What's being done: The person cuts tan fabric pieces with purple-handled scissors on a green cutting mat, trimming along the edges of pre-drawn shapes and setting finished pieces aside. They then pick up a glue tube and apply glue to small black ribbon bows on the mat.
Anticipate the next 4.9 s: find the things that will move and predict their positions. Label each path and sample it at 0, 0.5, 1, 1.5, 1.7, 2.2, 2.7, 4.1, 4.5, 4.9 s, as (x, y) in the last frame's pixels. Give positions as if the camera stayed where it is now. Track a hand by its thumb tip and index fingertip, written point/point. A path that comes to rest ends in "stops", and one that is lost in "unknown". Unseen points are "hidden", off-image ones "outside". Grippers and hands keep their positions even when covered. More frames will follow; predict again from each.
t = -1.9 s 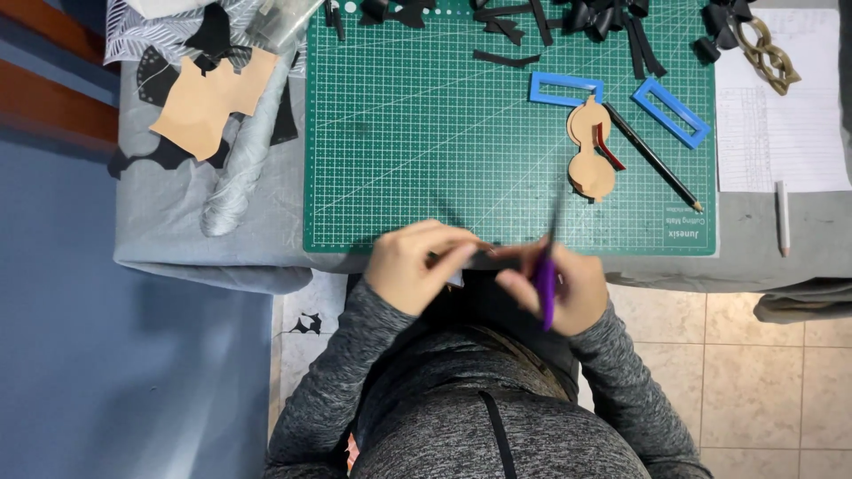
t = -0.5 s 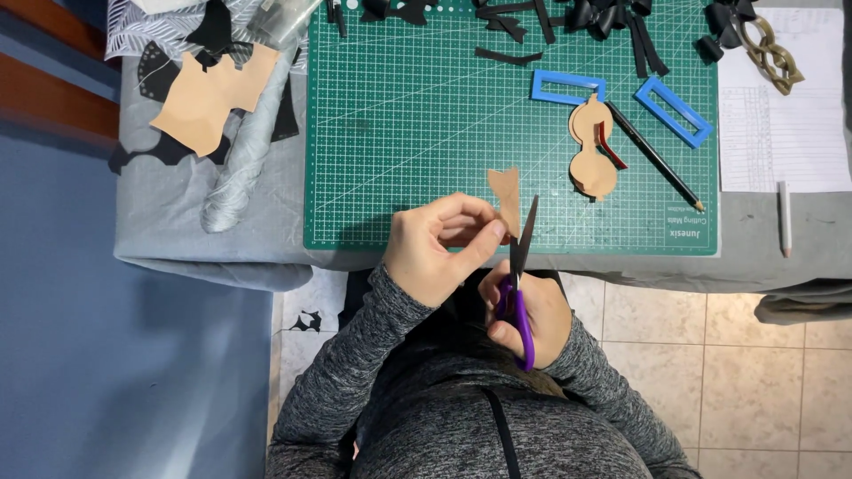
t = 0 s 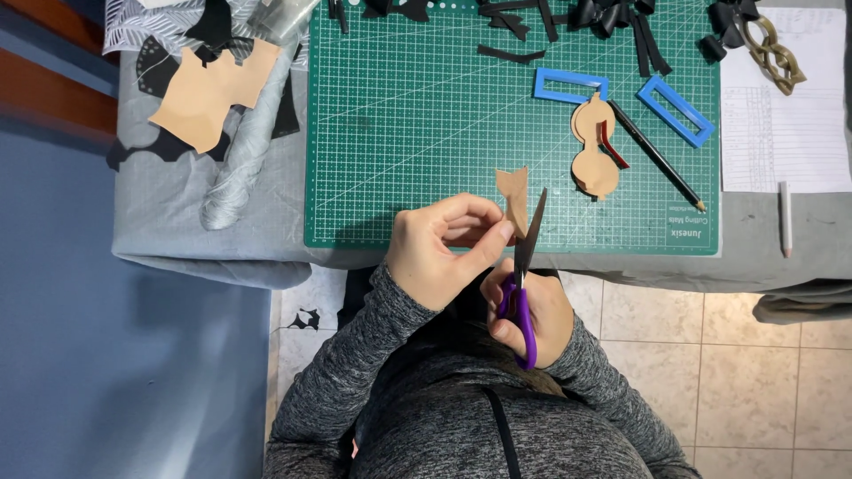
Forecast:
purple-handled scissors: (520, 277) (523, 280) (528, 278) (533, 277) (535, 277) (538, 279) (538, 276) (530, 272) stops
small tan fabric piece: (514, 200) (518, 200) (528, 205) (530, 209) (533, 212) (535, 218) (536, 221) (529, 239) (527, 239) (536, 238)
left hand: (502, 226)/(501, 229) (504, 226)/(503, 229) (508, 226)/(507, 226) (505, 230)/(504, 233) (504, 234)/(503, 236) (505, 241)/(504, 241) (507, 244)/(504, 244) (517, 232)/(515, 228) (519, 216)/(517, 214) (522, 224)/(523, 224)
right hand: (484, 333)/(491, 308) (488, 333)/(498, 312) (494, 336)/(508, 315) (499, 338)/(515, 312) (506, 344)/(524, 320) (514, 347)/(534, 326) (516, 341)/(539, 319) (491, 330)/(508, 308) (492, 326)/(508, 311) (498, 330)/(501, 303)

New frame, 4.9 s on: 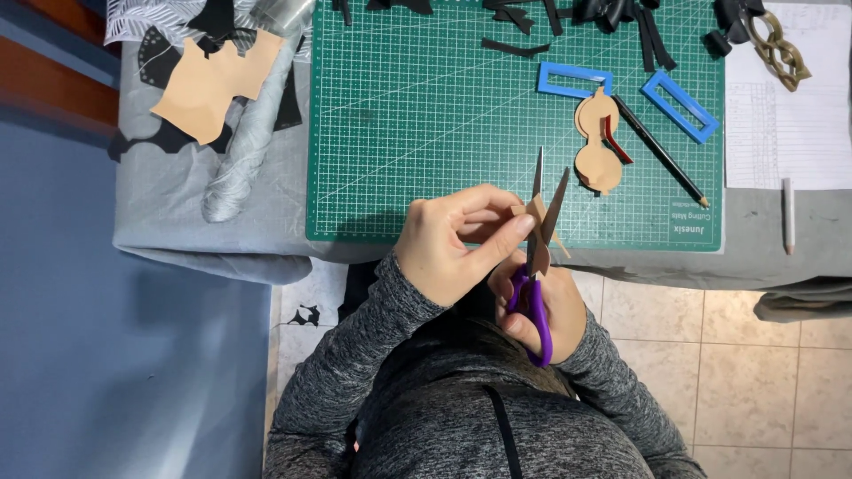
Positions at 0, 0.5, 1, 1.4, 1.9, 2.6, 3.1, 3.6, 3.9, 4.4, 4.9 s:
purple-handled scissors: (535, 266) (536, 263) (536, 269) (535, 276) (597, 248) (547, 274) (722, 205) (733, 216) stops
small tan fabric piece: (538, 236) (534, 234) (525, 242) (513, 247) (444, 263) (458, 207) (567, 149) hidden hidden hidden hidden
stack of tan bow cutouts: (598, 141) (598, 141) (598, 141) (598, 141) (598, 141) (598, 141) (598, 141) (598, 141) (593, 154) (537, 186) (467, 163)
left hand: (524, 221)/(525, 222) (519, 214)/(521, 215) (512, 218)/(515, 224) (503, 226)/(505, 231) (438, 247)/(437, 247) (448, 199)/(444, 193) (560, 149)/(553, 151) (564, 165)/(556, 153) (565, 206)/(566, 185) (549, 205)/(546, 191) (470, 153)/(473, 156)
right hand: (499, 328)/(501, 301) (499, 322)/(509, 307) (499, 330)/(521, 319) (503, 335)/(529, 327) (540, 272)/(549, 265) (498, 307)/(510, 285) (727, 259)/(736, 225) (598, 164)/(611, 152) (586, 176)/(590, 167) (552, 220)/(554, 198) (558, 214)/(567, 193)

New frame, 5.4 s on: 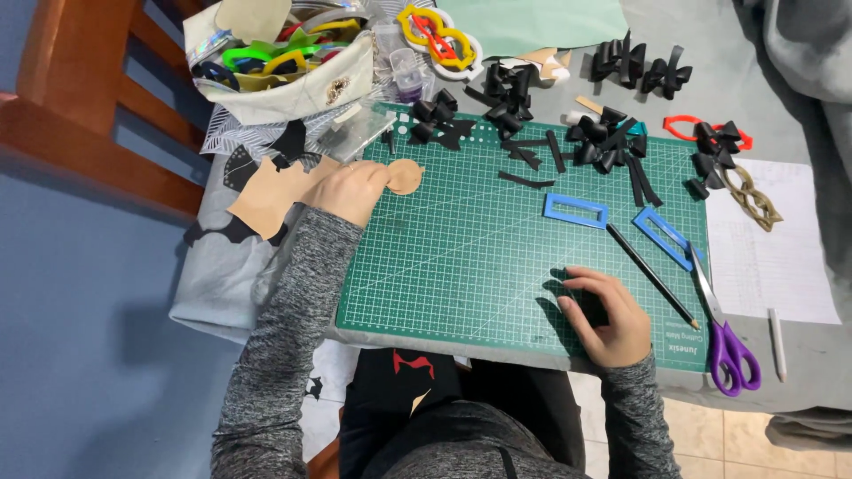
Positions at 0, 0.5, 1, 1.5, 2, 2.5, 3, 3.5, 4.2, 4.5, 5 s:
teal glue tube: (615, 124) (615, 124) (615, 124) (615, 124) (615, 124) (615, 124) hidden hidden (511, 324) (521, 342) (586, 313)
small white glue cap: (574, 117) (574, 117) (574, 117) (574, 117) (574, 117) (574, 117) hidden hidden (484, 320) (494, 342) (448, 320)
left hand: (373, 178)/(382, 175) (443, 150)/(448, 98) (452, 165)/(468, 134) (497, 296)/(507, 283) (521, 314)/(507, 238) (481, 290)/(474, 253) (484, 293)/(470, 256) (482, 288)/(473, 257) (515, 344)/(501, 277) (499, 342)/(485, 328) (458, 317)/(461, 313)
right hand: (559, 296)/(564, 283) (558, 297)/(568, 280) (557, 293)/(559, 283) (545, 254)/(552, 237) (449, 98)/(448, 90) (454, 100)/(456, 95) (584, 111)/(581, 108) (585, 113)/(590, 104) (509, 321)/(500, 308) (510, 354)/(513, 327) (574, 312)/(581, 298)

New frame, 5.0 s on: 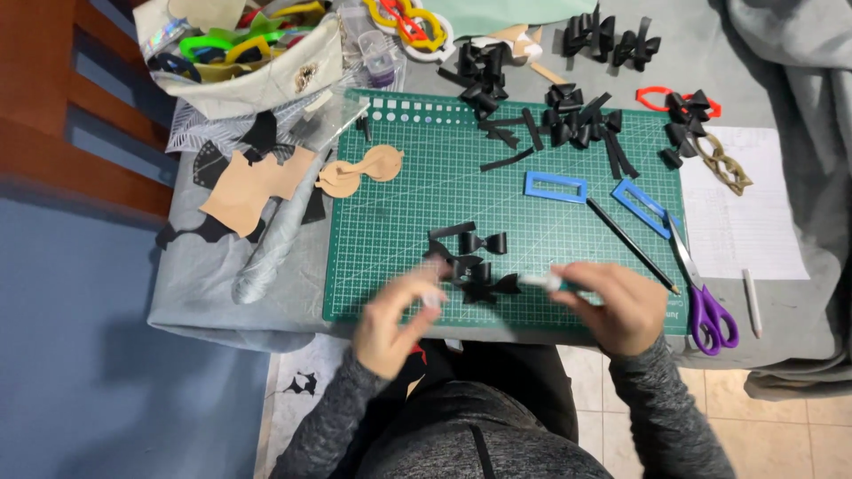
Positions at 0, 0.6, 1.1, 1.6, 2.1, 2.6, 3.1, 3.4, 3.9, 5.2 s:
teal glue tube: (566, 283) (554, 286) (569, 268) (552, 269) (552, 269) (552, 269) (552, 269) (547, 273) (589, 289) (551, 302)
small white glue cap: (433, 299) (395, 246) stops
black looped bow: (467, 269) (467, 269) (471, 273) (469, 271) (467, 315) (437, 302) stops
flat black bow tail piece: (491, 286) (491, 286) (491, 286) (504, 289) (504, 285) (509, 275) (513, 314) (511, 313) (511, 311) (502, 312)
left hand: (443, 297)/(446, 294) (417, 263)/(389, 231) (462, 288)/(454, 265) (460, 283)/(453, 258) (450, 318)/(451, 305) (428, 286)/(404, 306) (424, 283)/(397, 295) (480, 347)/(481, 342) (493, 327)/(505, 315) (492, 316)/(502, 311)
right hand: (555, 285)/(561, 270) (539, 287)/(544, 273) (559, 270)/(567, 257) (526, 284)/(529, 262) (521, 289)/(527, 271) (521, 268)/(528, 260) (539, 317)/(535, 320) (557, 275)/(557, 255) (584, 304)/(591, 281) (574, 298)/(578, 298)

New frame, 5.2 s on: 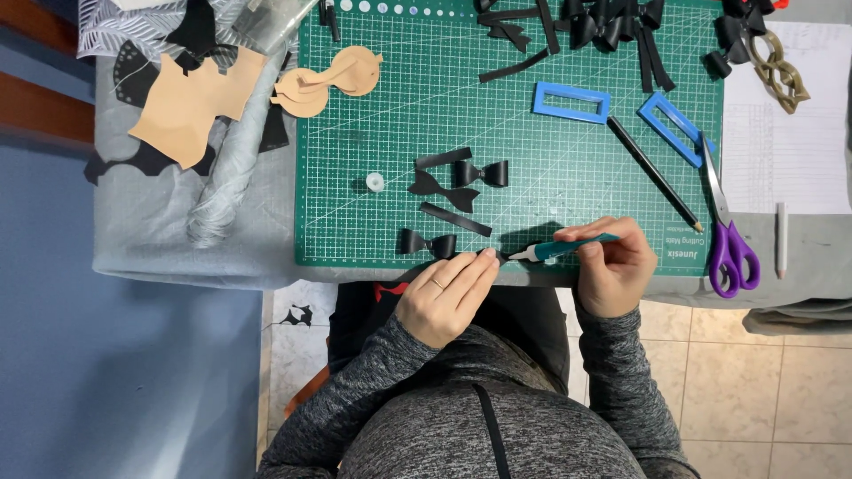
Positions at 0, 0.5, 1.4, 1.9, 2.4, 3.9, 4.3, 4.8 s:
teal glue tube: (559, 247) (555, 250) (557, 251) (563, 249) (568, 249) (599, 192) stops
black looped bow: (427, 243) (427, 243) (427, 243) (427, 243) (427, 243) (427, 243) (442, 248) (447, 245)
flat black bow tail piece: (503, 258) (502, 258) (503, 257) (503, 256) (504, 256) (458, 288) (458, 261) (452, 253)
left hand: (491, 265)/(503, 258) (491, 266)/(503, 259) (493, 264)/(503, 259) (491, 265)/(503, 258) (492, 265)/(503, 258) (431, 287)/(436, 281) (428, 267)/(424, 254) (423, 241)/(422, 242)
right hand: (585, 241)/(587, 240) (577, 244)/(582, 244) (578, 248)/(582, 248) (585, 245)/(589, 244) (588, 244)/(595, 243) (493, 303)/(507, 264) (481, 259)/(487, 235) (469, 251)/(475, 238)

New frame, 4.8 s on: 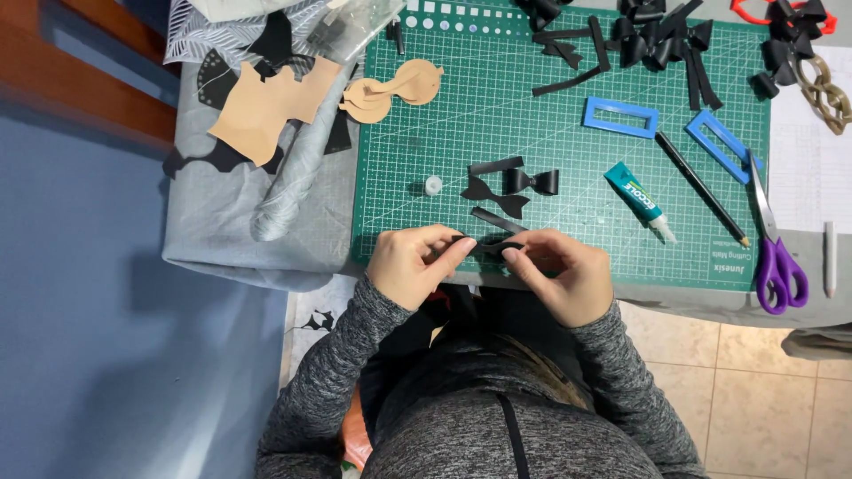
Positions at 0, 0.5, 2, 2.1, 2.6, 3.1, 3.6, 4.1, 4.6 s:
left hand: (466, 240)/(464, 241) (464, 243)/(460, 247) (468, 244)/(451, 249) (469, 244)/(452, 249) (470, 240)/(453, 211) (460, 268)/(479, 243) (461, 266)/(477, 241) (458, 271)/(477, 239) (458, 276)/(480, 239)
right hand: (507, 253)/(513, 241) (506, 253)/(512, 250) (497, 254)/(517, 251) (497, 250)/(513, 237) (504, 254)/(493, 250) (498, 255)/(489, 253) (496, 257)/(490, 254) (494, 261)/(487, 250) (490, 265)/(481, 244)

